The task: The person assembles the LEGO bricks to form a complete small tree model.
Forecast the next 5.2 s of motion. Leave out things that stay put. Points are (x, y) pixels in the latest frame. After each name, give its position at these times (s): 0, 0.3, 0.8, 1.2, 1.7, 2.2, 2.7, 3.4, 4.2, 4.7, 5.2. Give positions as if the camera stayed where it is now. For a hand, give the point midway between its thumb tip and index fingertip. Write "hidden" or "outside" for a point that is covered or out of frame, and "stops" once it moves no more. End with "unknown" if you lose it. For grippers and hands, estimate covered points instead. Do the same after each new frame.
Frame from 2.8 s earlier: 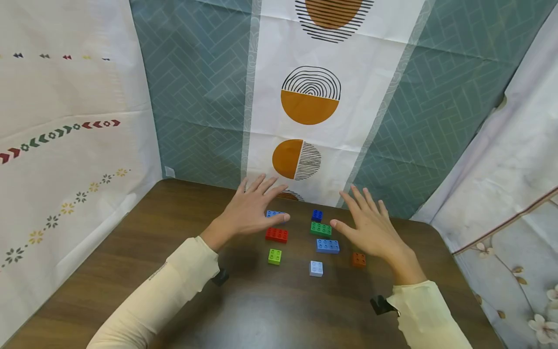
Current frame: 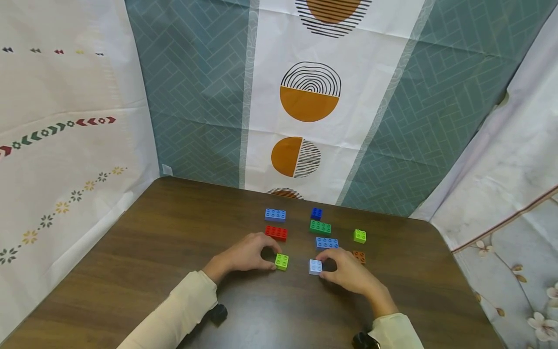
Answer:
lime green square LEGO brick: (282, 262) (285, 263) (286, 264) (286, 266) (288, 270) stops
pale blue square LEGO brick: (316, 267) (312, 263) (300, 261) (293, 261) stops
right hand: (316, 269) (312, 265) (300, 263) (292, 264) stops

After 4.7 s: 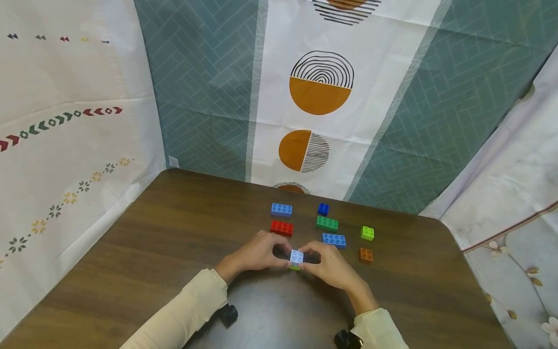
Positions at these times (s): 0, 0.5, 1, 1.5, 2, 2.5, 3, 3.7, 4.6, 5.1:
orange square LEGO brick: (366, 255) (366, 255) (366, 255) (366, 255) (366, 255) (365, 253) (350, 245) (308, 250) (300, 253) (299, 253)
right hand: (295, 262) (296, 262) (313, 253) (354, 245) (369, 254) (367, 255) (350, 247) (309, 254) (299, 257) (299, 256)

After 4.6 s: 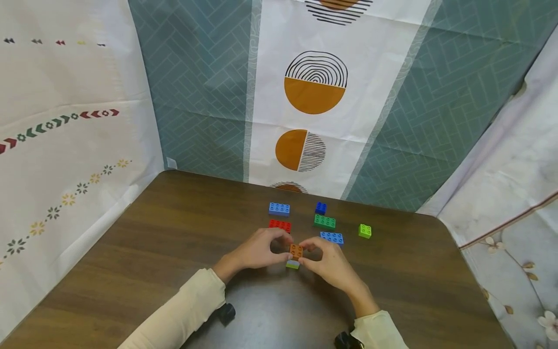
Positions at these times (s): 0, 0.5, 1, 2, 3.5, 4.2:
red long LEGO brick: (280, 225) (280, 225) (280, 225) (280, 225) (278, 225) (284, 238)
left hand: (289, 252) (290, 252) (290, 253) (287, 246) (282, 227) (289, 241)

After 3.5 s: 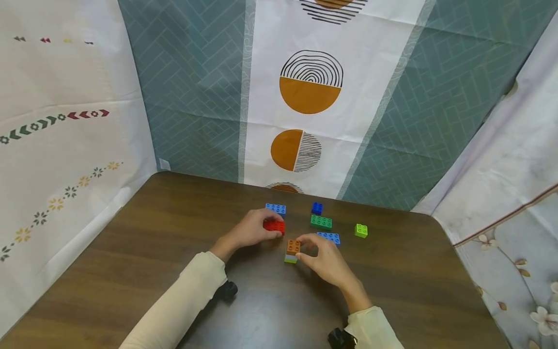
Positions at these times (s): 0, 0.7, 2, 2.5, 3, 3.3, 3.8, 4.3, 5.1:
red long LEGO brick: (275, 226) (281, 239) stops
left hand: (279, 229) (286, 242) stops
right hand: (294, 250) (293, 249) (294, 249) (294, 249) (297, 249) (314, 239) (323, 236) (319, 238) (316, 240)

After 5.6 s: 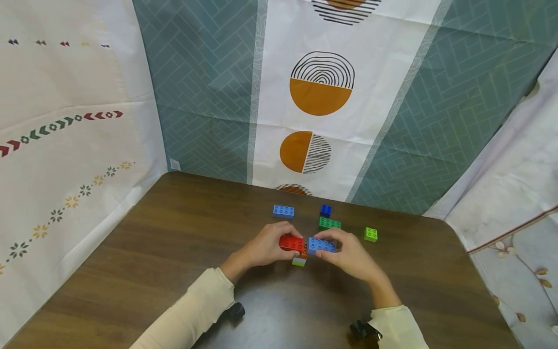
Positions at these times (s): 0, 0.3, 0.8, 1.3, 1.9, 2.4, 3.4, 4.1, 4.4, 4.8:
left hand: (297, 248) (297, 248) (297, 248) (297, 248) (299, 248) (294, 247) (284, 245) stops
right hand: (313, 247) (307, 248) (306, 248) (305, 248) (304, 249) (305, 249) (320, 233) (330, 219) (329, 224) (332, 227)

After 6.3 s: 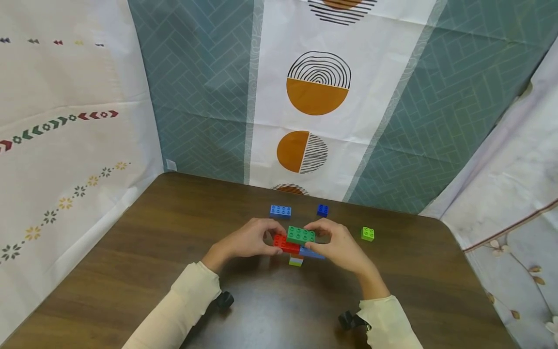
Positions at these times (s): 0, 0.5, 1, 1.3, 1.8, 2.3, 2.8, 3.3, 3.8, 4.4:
right hand: (302, 238) (297, 242) (295, 243) (295, 243) (296, 243) (298, 243) (301, 243) (300, 244) (300, 244) (315, 235)

